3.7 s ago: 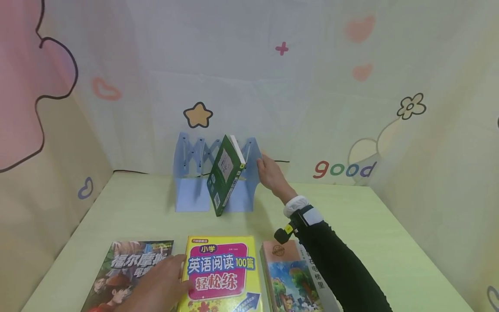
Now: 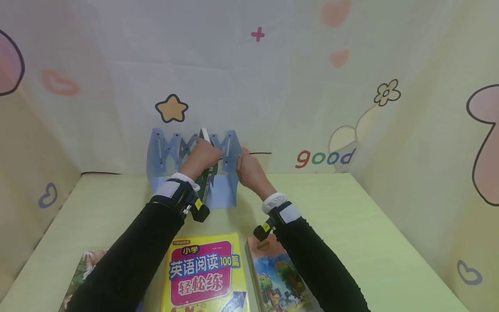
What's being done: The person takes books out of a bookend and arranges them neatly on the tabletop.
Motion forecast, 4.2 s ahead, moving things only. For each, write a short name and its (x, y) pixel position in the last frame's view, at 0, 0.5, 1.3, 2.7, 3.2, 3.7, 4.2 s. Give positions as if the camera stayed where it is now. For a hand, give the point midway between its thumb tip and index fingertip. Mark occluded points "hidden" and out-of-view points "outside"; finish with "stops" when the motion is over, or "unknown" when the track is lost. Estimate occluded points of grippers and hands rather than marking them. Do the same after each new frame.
green Diary of a Wimpy Kid book: (206, 170) (202, 172) (199, 176) (185, 188) (206, 204) (225, 226) (230, 237)
left hand: (214, 147) (208, 151) (199, 168) (173, 182) (191, 187) (209, 195) (217, 200)
right hand: (244, 153) (244, 153) (244, 152) (259, 155) (255, 173) (246, 197) (243, 220)

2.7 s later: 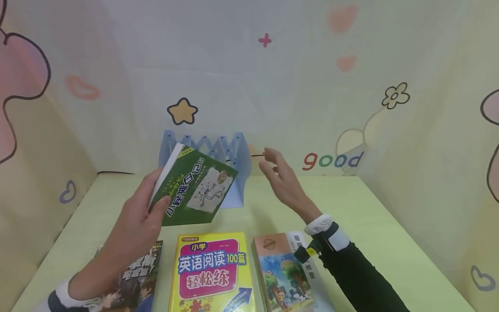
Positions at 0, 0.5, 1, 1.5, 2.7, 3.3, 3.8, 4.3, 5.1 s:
green Diary of a Wimpy Kid book: (193, 186) (213, 202) (230, 223) (235, 234) (250, 220) (227, 217) (210, 232) (205, 234) (192, 233)
left hand: (182, 180) (199, 185) (215, 193) (223, 198) (193, 190) (188, 195) (197, 209) (200, 216) (183, 212)
right hand: (265, 156) (260, 173) (251, 196) (248, 219) (263, 201) (245, 202) (231, 214) (227, 217) (231, 209)

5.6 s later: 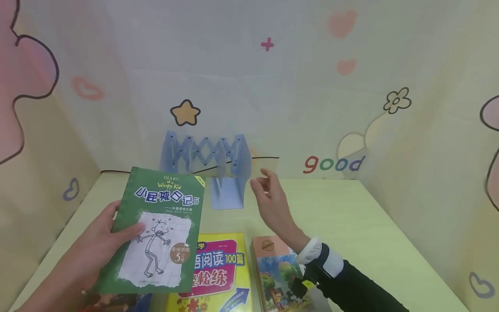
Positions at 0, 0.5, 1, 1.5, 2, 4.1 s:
green Diary of a Wimpy Kid book: (154, 231) (123, 236) (110, 252) (116, 267) (119, 279) (119, 284)
left hand: (150, 208) (123, 211) (109, 227) (115, 244) (116, 256) unknown
right hand: (259, 174) (258, 156) (254, 151) (251, 153) (250, 157) unknown

